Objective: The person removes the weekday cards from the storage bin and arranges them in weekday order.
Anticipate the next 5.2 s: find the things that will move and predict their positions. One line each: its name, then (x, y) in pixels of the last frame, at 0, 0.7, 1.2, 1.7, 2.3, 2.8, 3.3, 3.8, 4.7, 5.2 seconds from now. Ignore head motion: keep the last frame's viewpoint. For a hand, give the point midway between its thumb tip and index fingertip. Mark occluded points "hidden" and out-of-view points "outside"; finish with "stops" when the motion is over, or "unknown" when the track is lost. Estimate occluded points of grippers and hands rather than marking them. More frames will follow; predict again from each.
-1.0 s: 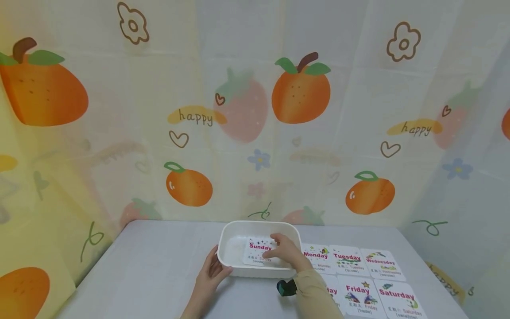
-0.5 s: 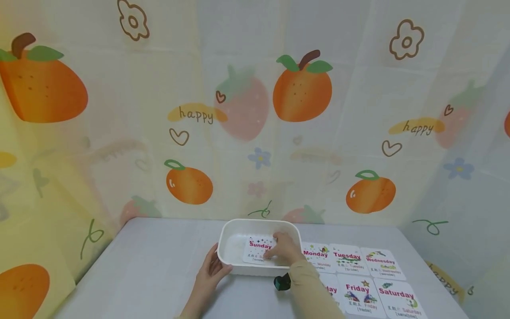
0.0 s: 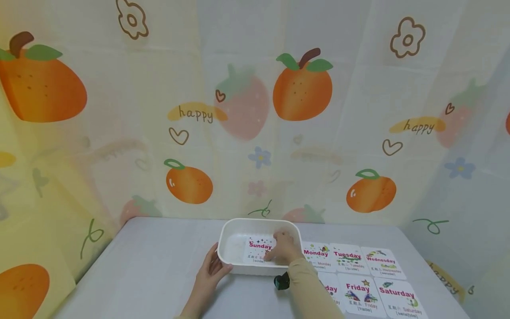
Sunday card: (260, 250) (260, 249) (259, 247) (260, 247) (272, 258) (301, 301) outside outside stops
right hand: (264, 246) (264, 245) (263, 238) (264, 234) (281, 246) (306, 285) (326, 317) outside stops

